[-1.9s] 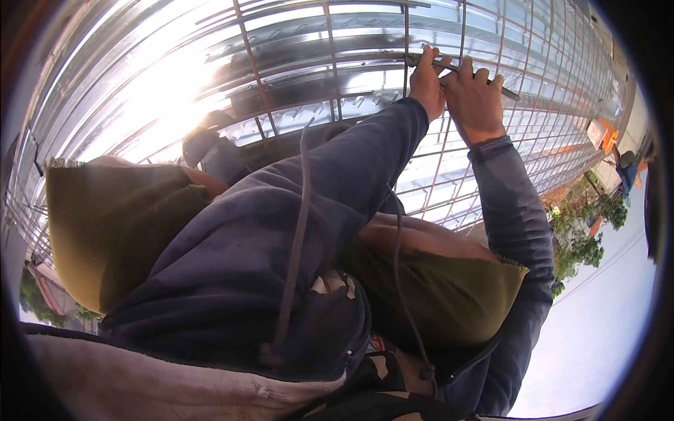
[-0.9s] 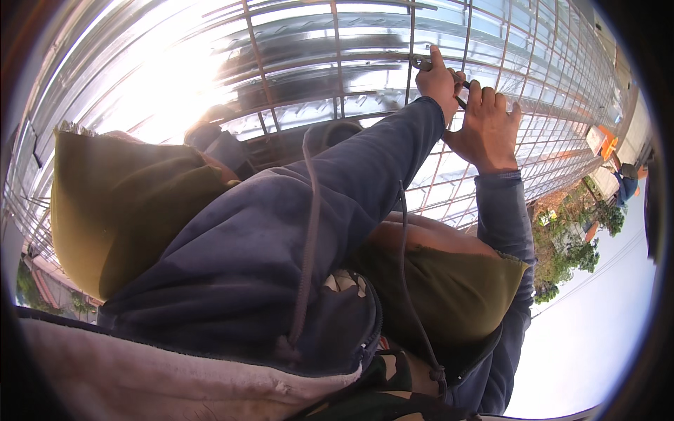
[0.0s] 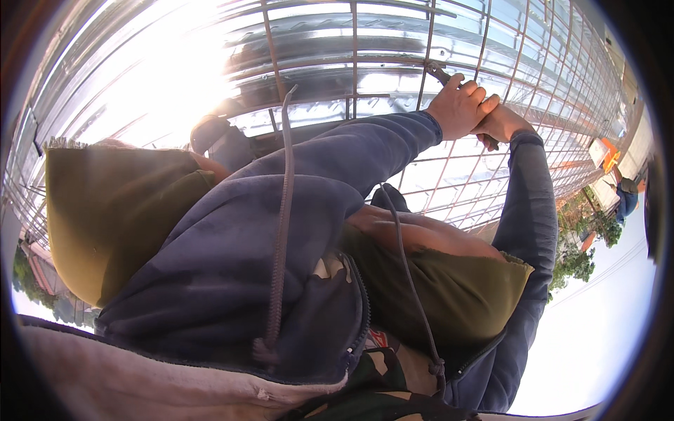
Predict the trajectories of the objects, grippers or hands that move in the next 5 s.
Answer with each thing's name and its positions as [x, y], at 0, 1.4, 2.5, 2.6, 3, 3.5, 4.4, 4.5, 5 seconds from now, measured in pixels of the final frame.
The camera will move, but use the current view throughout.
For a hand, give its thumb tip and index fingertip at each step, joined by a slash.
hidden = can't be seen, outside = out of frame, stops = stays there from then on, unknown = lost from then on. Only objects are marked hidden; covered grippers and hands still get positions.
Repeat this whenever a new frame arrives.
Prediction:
black pincer pliers with orange-banded handles: [459, 97] [473, 81] [454, 80] [457, 72] [486, 33] [479, 38] stops
thin steel tie wire: hidden hidden [451, 37] [458, 34] [422, 31] [356, 36] [290, 64] [289, 65] [284, 64]
left hand: [479, 113]/[494, 95] [489, 104]/[491, 90] [453, 61]/[454, 57] [456, 54]/[457, 48] outside [356, 45]/[363, 37] [270, 63]/[261, 64] [271, 64]/[266, 65] [269, 70]/[278, 58]
right hand: [473, 128]/[477, 128] [508, 99]/[509, 96] [438, 112]/[445, 98] [450, 90]/[444, 84] [472, 40]/[472, 42] [368, 55]/[349, 54] [306, 73]/[312, 72] [304, 72]/[308, 74] [292, 75]/[290, 78]

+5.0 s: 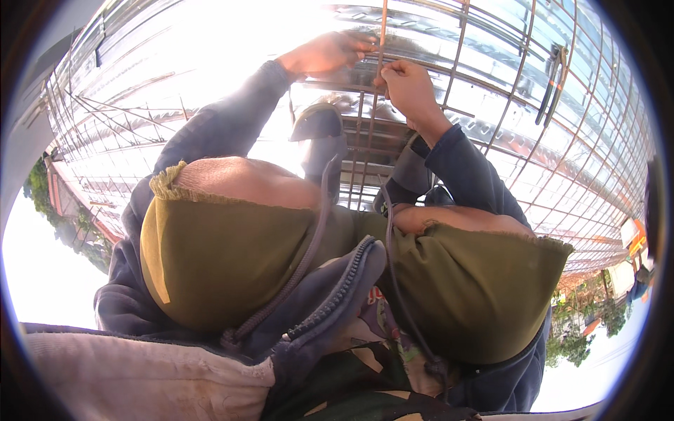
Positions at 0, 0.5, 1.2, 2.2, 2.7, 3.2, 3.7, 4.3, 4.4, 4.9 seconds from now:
black pincer pliers with orange-banded handles: [553, 82] [553, 82] [553, 82] [553, 82] [553, 82] [554, 74] [542, 91] [451, 52] [447, 59] [435, 68]
thin steel tie wire: [379, 57] [378, 57] [381, 40] [383, 61] [385, 64] [379, 53] [378, 51] [390, 51] stops
left hand: [365, 57]/[374, 49] [368, 49]/[372, 44] [388, 62]/[380, 48] [380, 62]/[380, 46] [385, 65]/[380, 47] [380, 65]/[377, 43] [373, 47]/[369, 47] [381, 47]/[382, 49] stops
right hand: [384, 69]/[380, 72] [384, 66]/[381, 69] [387, 38]/[389, 34] [387, 80]/[385, 83] [397, 116]/[390, 91] [546, 89]/[557, 92] [529, 101]/[532, 99] [471, 65]/[467, 44] [464, 74]/[459, 48] [453, 87]/[451, 61]

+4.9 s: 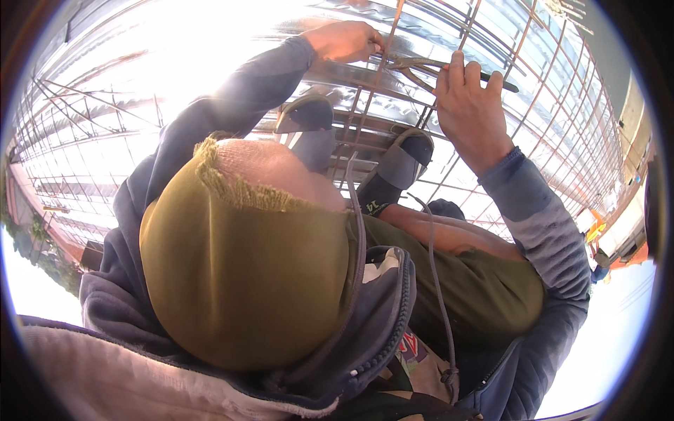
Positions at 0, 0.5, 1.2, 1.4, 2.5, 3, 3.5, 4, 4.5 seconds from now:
black pincer pliers with orange-banded handles: [437, 74] [431, 79] [437, 94] [435, 99] [449, 97] [453, 107] [460, 89] [461, 90] [457, 103]
left hand: [379, 47]/[380, 47] [378, 47]/[377, 46] [433, 98]/[438, 81] [434, 95]/[442, 81] [428, 98]/[436, 88] [436, 104]/[445, 91] [456, 95]/[460, 79] [454, 95]/[443, 88] [444, 103]/[454, 90]
right hand: [452, 93]/[453, 69] [449, 100]/[449, 90] [448, 108]/[445, 101] [447, 115]/[444, 108] [471, 126]/[478, 101] [459, 135]/[464, 124] [471, 104]/[473, 97] [470, 105]/[469, 99] [455, 121]/[463, 118]

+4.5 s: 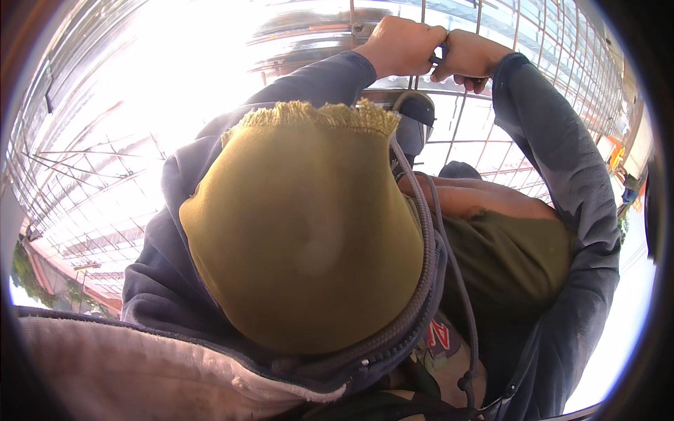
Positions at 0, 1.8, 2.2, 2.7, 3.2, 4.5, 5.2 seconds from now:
black pincer pliers with orange-banded handles: [438, 53] [427, 73] [426, 63] [418, 20] outside [365, 80] [365, 80]
thin steel tie wire: hidden hidden hidden hidden [524, 56] [429, 49] [410, 34]
left hand: [427, 58]/[432, 43] [418, 70]/[427, 49] [417, 59]/[424, 45] outside [340, 4]/[335, 5] [419, 34]/[412, 25] [403, 21]/[391, 17]
right hand: [443, 72]/[451, 66] [431, 93]/[439, 73] [438, 85]/[449, 78] [437, 61]/[445, 35] [533, 89]/[531, 88] [448, 63]/[443, 60] [419, 43]/[421, 41]

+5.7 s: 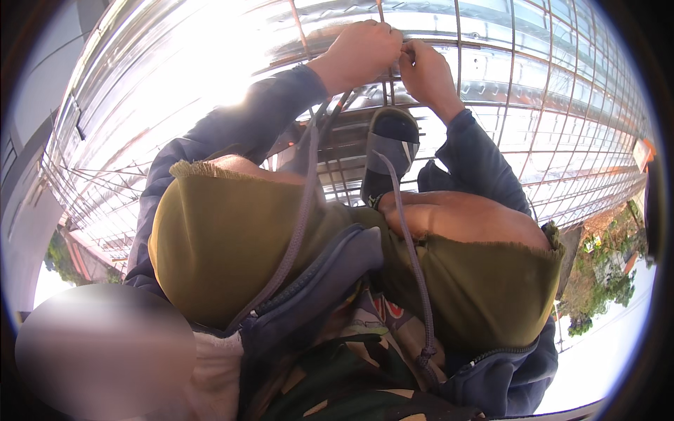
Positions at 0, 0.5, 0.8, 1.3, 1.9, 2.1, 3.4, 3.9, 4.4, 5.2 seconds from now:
black pincer pliers with orange-banded handles: [332, 107] [332, 107] [332, 107] [332, 107] [332, 107] [332, 107] [322, 109] [459, 59] [444, 36] [443, 74]
thin steel tie wire: [402, 47] [394, 47] [396, 50] [388, 39] [396, 43] [394, 45] hidden hidden hidden hidden
left hand: [390, 52]/[391, 40] [379, 43]/[384, 32] [383, 48]/[391, 42] [380, 52]/[384, 34] [395, 47]/[383, 27] [398, 41]/[391, 27] [305, 129]/[320, 106] [398, 116]/[419, 83] [381, 101]/[388, 95] [380, 106]/[387, 76]
right hand: [401, 54]/[404, 52] [403, 56]/[406, 54] [406, 61]/[409, 62] [393, 36]/[396, 35] [413, 54]/[413, 49] [401, 73]/[395, 60] [343, 145]/[354, 141] [448, 59]/[457, 67] [463, 48]/[452, 22] [431, 90]/[451, 85]

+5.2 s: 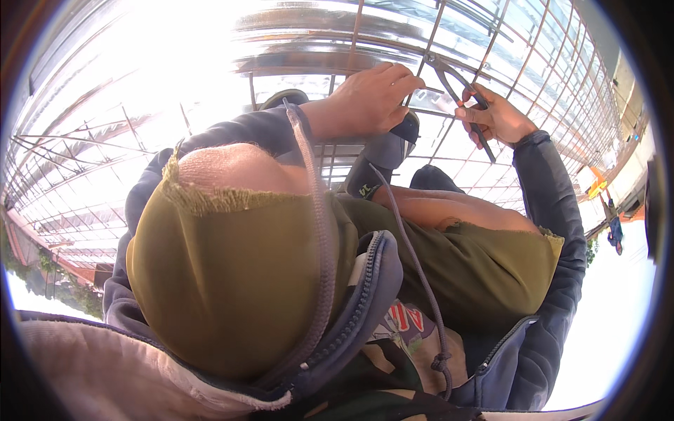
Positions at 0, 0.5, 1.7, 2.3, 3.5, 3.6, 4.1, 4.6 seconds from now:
black pincer pliers with orange-banded handles: [467, 97] [473, 98] [458, 86] [422, 67] [459, 127] [459, 127] [459, 127] hidden
thin steel tie wire: hidden hidden hidden hidden [507, 35] [491, 36] hidden hidden
left hand: [407, 108]/[424, 85] [458, 101]/[462, 89] [448, 74]/[443, 74] [377, 38]/[373, 49] outside outside [260, 15]/outside [274, 14]/[263, 10]
right hand: [456, 109]/[465, 105] [536, 122]/[552, 106] [442, 129]/[446, 112] [414, 103]/[412, 81] [490, 55]/[471, 54] [469, 52]/[453, 52] [469, 53]/[475, 41] [442, 37]/[443, 32]

